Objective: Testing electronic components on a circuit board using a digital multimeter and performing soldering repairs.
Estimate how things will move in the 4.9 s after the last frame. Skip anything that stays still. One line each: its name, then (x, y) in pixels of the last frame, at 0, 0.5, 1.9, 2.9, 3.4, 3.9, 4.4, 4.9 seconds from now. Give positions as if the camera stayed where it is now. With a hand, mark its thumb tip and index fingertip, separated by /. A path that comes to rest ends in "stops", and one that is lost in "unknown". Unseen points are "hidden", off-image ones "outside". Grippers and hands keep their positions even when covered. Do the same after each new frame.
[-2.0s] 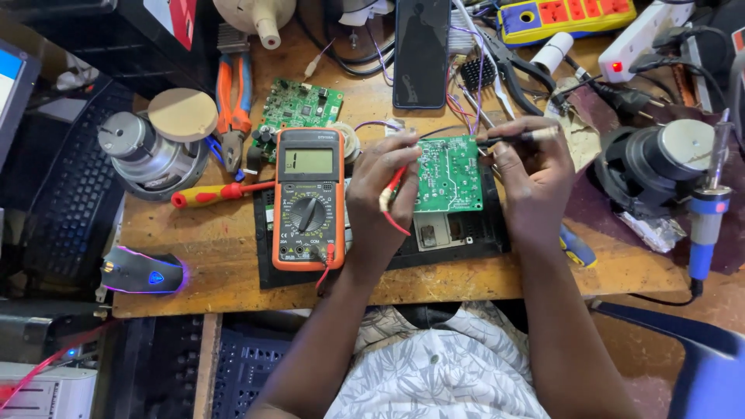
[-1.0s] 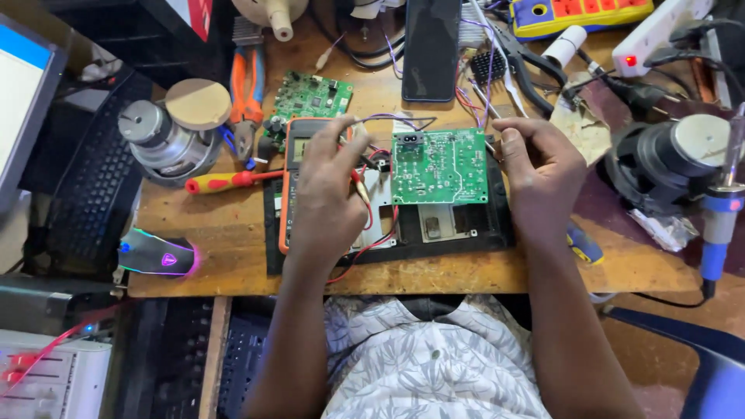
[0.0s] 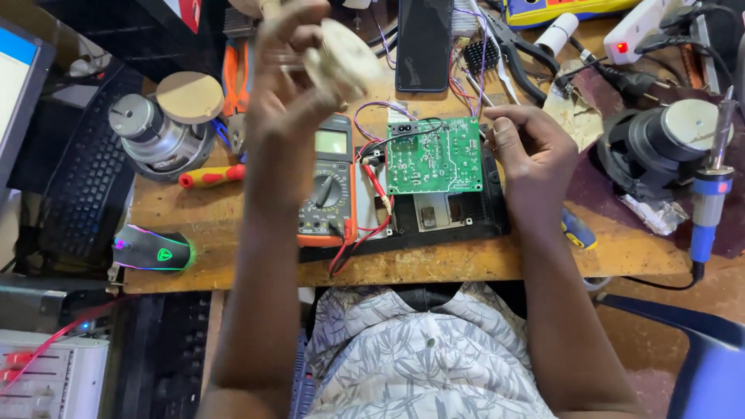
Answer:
white spool of solder wire: (342, 61) (439, 165) (418, 156) (397, 158) (410, 164) (407, 170) (407, 178) (402, 173)
blue soldering iron: (710, 192) (710, 192) (710, 192) (710, 192) (710, 192) (710, 192) (736, 194) outside
left hand: (353, 94)/(328, 18) (458, 178)/(445, 140) (448, 168)/(431, 126) (396, 163)/(409, 122) (441, 174)/(425, 138) (422, 171)/(410, 160) (429, 174)/(433, 159) (425, 168)/(429, 156)
right hand: (499, 120)/(484, 114) (470, 156)/(471, 127) (475, 145)/(490, 139) (503, 132)/(519, 124) (549, 157)/(567, 150) (694, 225)/(671, 203) outside outside

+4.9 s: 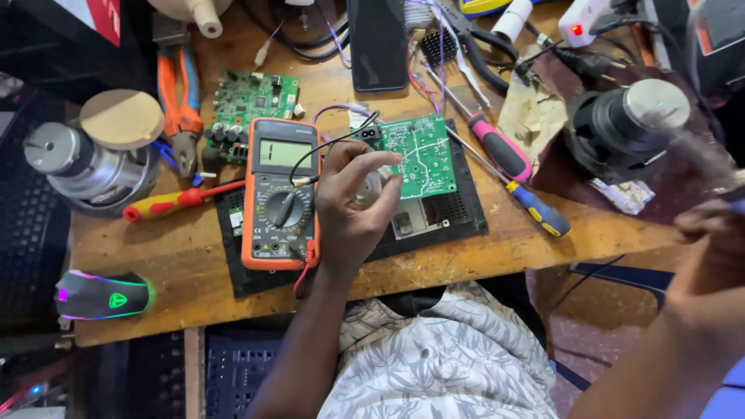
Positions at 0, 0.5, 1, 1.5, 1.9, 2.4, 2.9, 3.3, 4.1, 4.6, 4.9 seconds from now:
blue soldering iron: (728, 192) (560, 158) (533, 177) (528, 176) (524, 177) (521, 184) (524, 182) (523, 169) (527, 152) (528, 152) (529, 162)
left hand: (395, 177)/(398, 164) (383, 170)/(390, 156) (375, 179)/(381, 177) (378, 180)/(380, 178) (377, 181)/(379, 180) (378, 179)/(380, 178) (378, 178)/(380, 177) (377, 179)/(380, 177) (381, 176)/(385, 175) stops
right hand: (742, 237)/(713, 214) (581, 149)/(573, 142) (555, 161)/(549, 164) (550, 164)/(546, 164) (547, 168)/(543, 165) (543, 189)/(543, 179) (546, 181)/(541, 170) (548, 152)/(544, 173) (550, 115)/(535, 149) (550, 118)/(532, 150) (544, 139)/(540, 152)

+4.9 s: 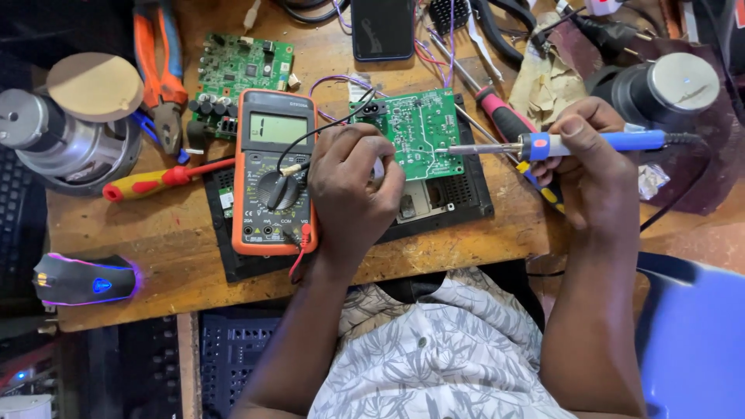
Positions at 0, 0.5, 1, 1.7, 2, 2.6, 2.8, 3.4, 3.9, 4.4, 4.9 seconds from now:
white spool of solder wire: (377, 169) (378, 169) (379, 169) (380, 170) (380, 170) (379, 169) (380, 170) (379, 170) (402, 200) (409, 209) (416, 206)
blue soldering iron: (551, 145) (549, 142) (550, 141) (549, 141) (549, 140) (550, 140) (550, 140) (551, 140) (590, 158) (560, 190) (567, 197)
left hand: (386, 156)/(390, 155) (385, 157)/(390, 156) (386, 156)/(391, 154) (387, 156)/(391, 156) (385, 157)/(390, 157) (384, 157)/(388, 156) (385, 156)/(389, 157) (384, 155)/(388, 155) (416, 154)/(423, 140) (451, 183)/(452, 166) (430, 153)/(454, 164)
right hand: (564, 119)/(557, 134) (568, 111)/(551, 131) (569, 110)/(553, 132) (567, 112)/(552, 132) (568, 112)/(553, 132) (567, 111)/(553, 130) (565, 112)/(554, 132) (567, 110)/(554, 133) (626, 126)/(584, 144) (582, 152)/(546, 167) (585, 157)/(548, 172)

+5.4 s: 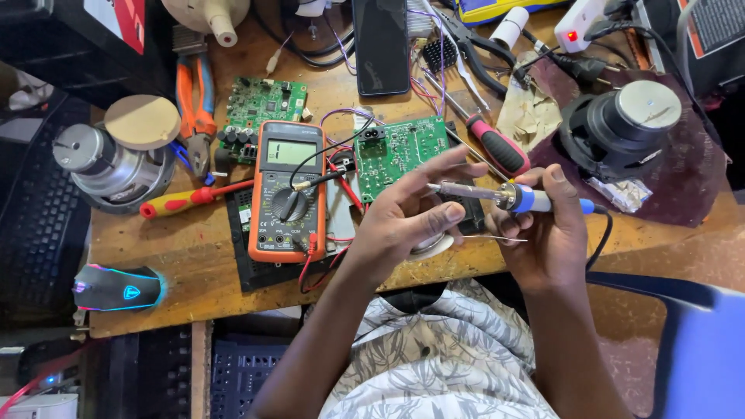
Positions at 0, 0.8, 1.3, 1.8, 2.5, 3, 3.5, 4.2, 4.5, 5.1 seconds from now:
black multimeter probe: (325, 178) (325, 178) (325, 178) (325, 178) (325, 178) (325, 178) (325, 178) (325, 178) (325, 178) (335, 206)
white spool of solder wire: (430, 242) (402, 222) (384, 222) (378, 221) (404, 196) (481, 107) (472, 94) stops
blue soldering iron: (533, 200) (596, 192) (699, 178) (678, 181) (662, 182) stops
left hand: (463, 213)/(466, 151) (407, 188)/(421, 193) (389, 196)/(399, 176) (381, 191)/(396, 178) (430, 182)/(418, 149) (400, 191)/(397, 160) (401, 193)/(394, 170) (378, 208)/(392, 192) (312, 199)/(286, 158) (314, 179)/(300, 151)
right hand: (556, 172)/(520, 182) (639, 170)/(597, 174) (742, 175)/(714, 165) (688, 197)/(657, 181) (441, 219)/(443, 180) (479, 110)/(500, 88) (488, 89)/(490, 68) (481, 152)/(455, 144) (477, 151)/(450, 143) (390, 199)/(371, 197)

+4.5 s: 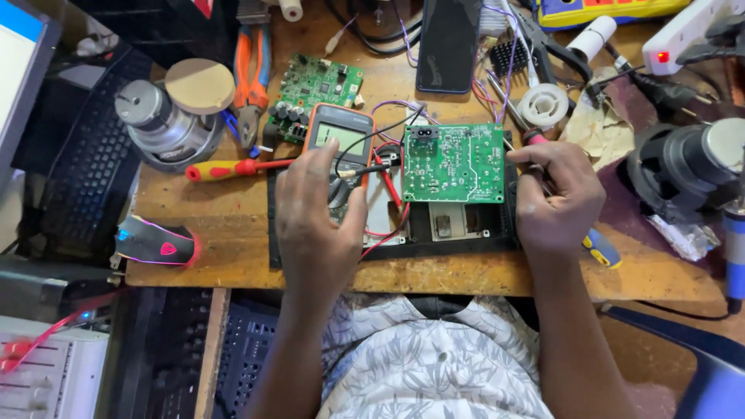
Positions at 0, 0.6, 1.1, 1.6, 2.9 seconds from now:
red multimeter probe: (390, 186) (390, 186) (373, 172) (364, 228) (531, 186)
black multimeter probe: (368, 170) (381, 202) (329, 184) (331, 182) (409, 188)
left hand: (358, 191)/(342, 147) (367, 173)/(358, 142) (338, 179)/(318, 138) (352, 172)/(351, 160) (428, 178)/(431, 163)
right hand: (535, 168)/(509, 156) (438, 205)/(420, 200) (384, 198)/(379, 195) (374, 236)/(375, 230) (501, 177)/(519, 178)

